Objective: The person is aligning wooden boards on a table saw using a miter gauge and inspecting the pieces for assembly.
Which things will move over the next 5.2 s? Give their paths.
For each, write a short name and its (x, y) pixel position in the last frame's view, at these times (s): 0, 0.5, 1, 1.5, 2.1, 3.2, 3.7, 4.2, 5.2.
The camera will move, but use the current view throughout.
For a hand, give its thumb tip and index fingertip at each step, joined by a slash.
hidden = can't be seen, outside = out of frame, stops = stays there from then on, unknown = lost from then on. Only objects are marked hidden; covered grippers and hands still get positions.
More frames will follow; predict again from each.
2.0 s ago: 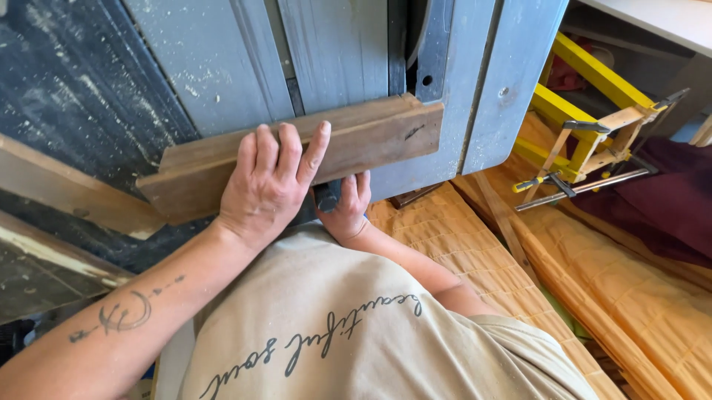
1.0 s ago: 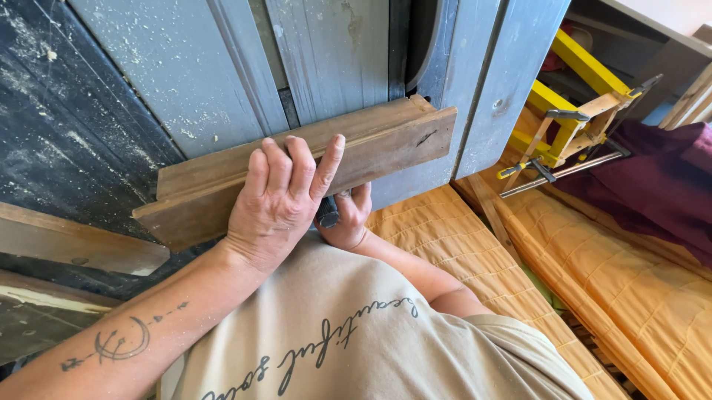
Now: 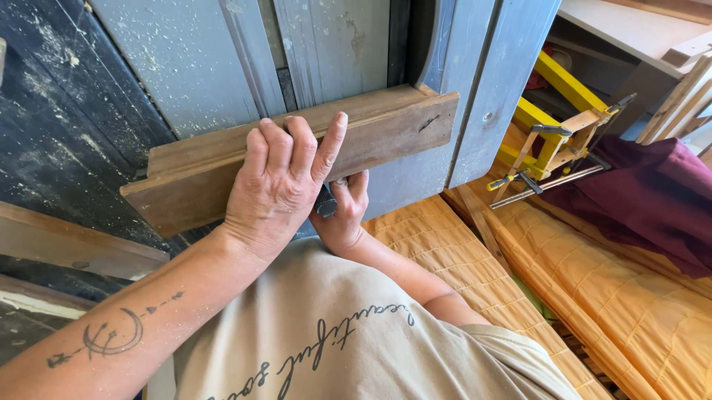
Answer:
L-shaped brown wooden board assembly: (294, 157) (285, 143) (276, 131) (269, 121) (268, 117) (262, 109) (262, 88) (258, 49) outside
red miter gauge with black knob: (325, 202) (326, 194) (325, 185) (326, 179) (327, 175) (326, 167) (319, 144) (314, 107) (302, 43)
left hand: (297, 147)/(342, 119) (296, 133)/(341, 98) (297, 121)/(341, 78) (301, 113)/(341, 65) (301, 107)/(343, 58) (298, 97)/(341, 43) (288, 72)/(336, 14) (280, 39)/outside outside
right hand: (312, 187)/(324, 184) (309, 176)/(321, 178) (312, 162)/(314, 156) (313, 154)/(314, 149) (317, 146)/(317, 152) (320, 135)/(313, 138) (298, 132)/(310, 112) (298, 110)/(309, 84) (278, 63)/(300, 12)

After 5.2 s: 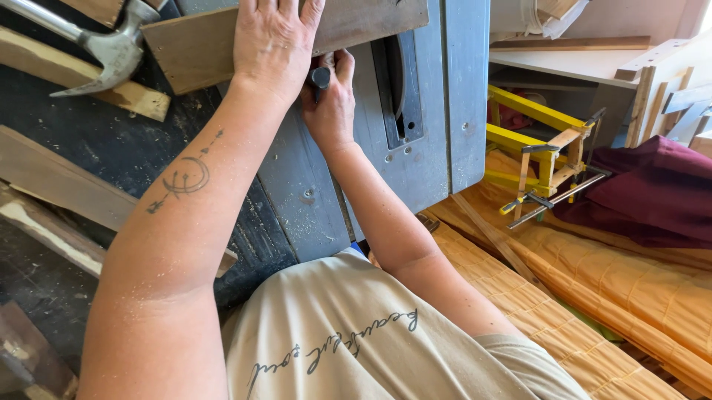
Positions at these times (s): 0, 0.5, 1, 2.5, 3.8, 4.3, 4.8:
L-shaped brown wooden board assembly: (284, 31) hidden hidden outside outside outside outside
red miter gauge with black knob: (320, 73) (313, 56) (296, 44) (343, 211) (346, 212) (349, 216) (350, 219)
right hand: (307, 89)/(318, 55) (294, 72)/(321, 31) (287, 72)/(317, 28) (351, 232)/(361, 229) (354, 237)/(362, 230) (356, 242)/(366, 233) (369, 231)/(380, 224)

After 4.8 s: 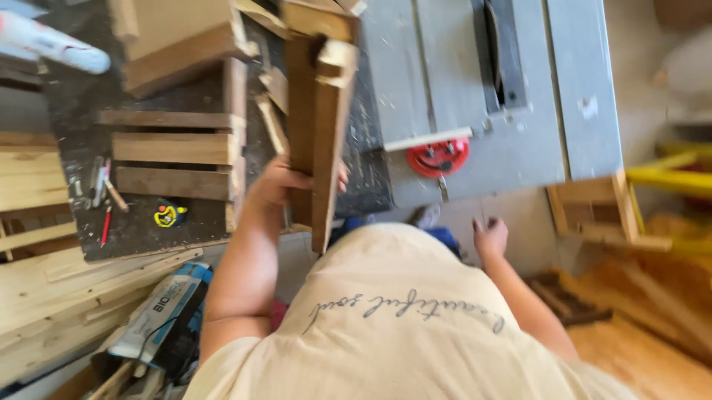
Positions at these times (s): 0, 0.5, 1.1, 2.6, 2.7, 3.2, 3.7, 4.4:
L-shaped brown wooden board assembly: (319, 117) (329, 147) (341, 154) (430, 127) (431, 130) (426, 127) (428, 111) (422, 80)
left hand: (318, 186)/(336, 158) (322, 195)/(316, 181) (337, 197)/(330, 187) (432, 149)/(429, 104) (432, 148)/(431, 107) (428, 133)/(434, 104) (427, 122)/(442, 90) (421, 84)/(442, 63)
right hand: (476, 219)/(491, 217) (440, 201)/(445, 201) (454, 190)/(465, 189) (431, 183)/(456, 165) (429, 175)/(450, 155) (431, 159)/(442, 148) (431, 161)/(441, 156) (432, 138)/(437, 134)

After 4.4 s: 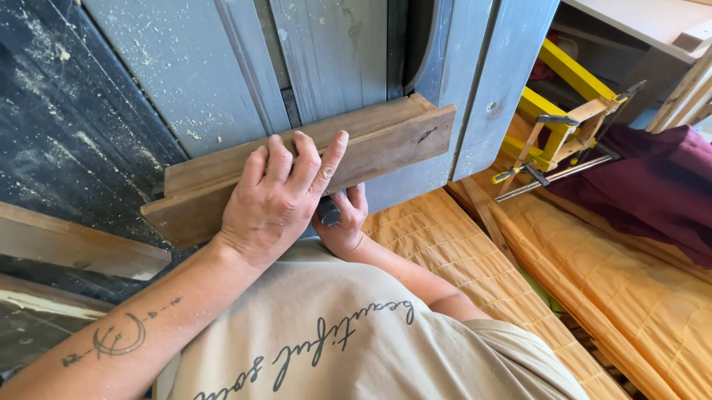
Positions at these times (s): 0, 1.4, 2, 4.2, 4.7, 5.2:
L-shaped brown wooden board assembly: (303, 167) (279, 128) (280, 109) hidden hidden hidden
red miter gauge with black knob: (328, 211) (319, 155) (316, 134) (291, 14) outside (256, 1)
left hand: (301, 166)/(341, 136) (292, 114)/(342, 76) (305, 105)/(344, 56) unknown
right hand: (314, 196)/(321, 193) (301, 153)/(310, 144) (298, 140)/(307, 126) (258, 38)/(280, 14) (253, 5)/outside (260, 56)/(281, 41)

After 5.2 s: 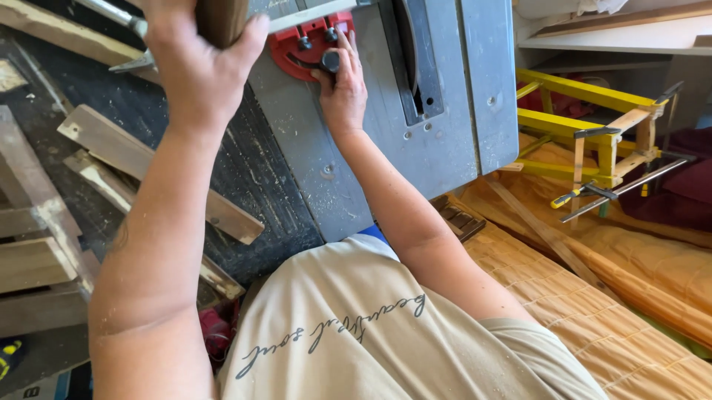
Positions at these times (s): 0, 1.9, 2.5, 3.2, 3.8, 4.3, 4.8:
L-shaped brown wooden board assembly: hidden (329, 197) (292, 233) outside (171, 290) (203, 261) (237, 240)
red miter gauge with black knob: (314, 47) (367, 184) stops
right hand: (316, 69)/(326, 55) (327, 237)/(333, 213) (292, 262)/(298, 234) outside (335, 306)/(328, 296) (376, 192)/(401, 178) (377, 190)/(391, 175)

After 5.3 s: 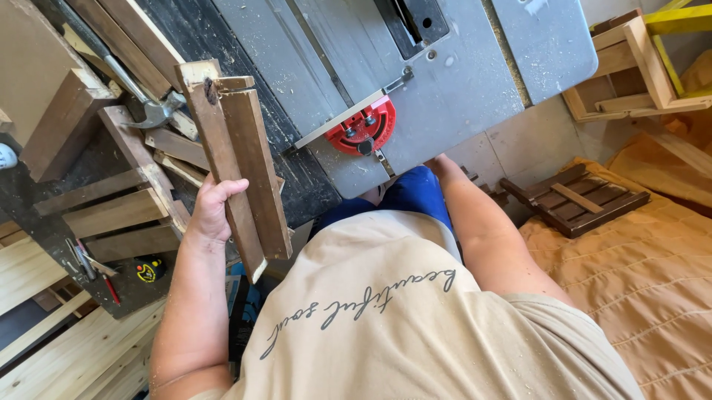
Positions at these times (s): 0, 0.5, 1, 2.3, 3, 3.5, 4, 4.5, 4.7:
L-shaped brown wooden board assembly: (237, 167) (280, 139) (341, 113) (320, 94) (316, 87) (312, 82) (313, 82) (304, 72) (304, 70)
red miter gauge with black knob: (362, 126) (362, 126) (362, 126) (371, 151) (377, 148) (380, 148) (379, 148) (372, 136) (373, 137)
left hand: (245, 184)/(238, 154) (294, 161)/(274, 125) (377, 130)/(344, 80) (319, 103)/(328, 69) (319, 96)/(328, 55) (316, 92)/(326, 48) (318, 92)/(327, 47) (312, 80)/(317, 32) (311, 80)/(317, 32)
right hand: (409, 167)/(419, 155) (402, 177)/(407, 174) (367, 178)/(376, 159) (362, 146)/(373, 132) (365, 142)/(376, 133) (368, 143)/(380, 132) (367, 142)/(379, 133) (358, 130)/(370, 118) (360, 131)/(371, 120)

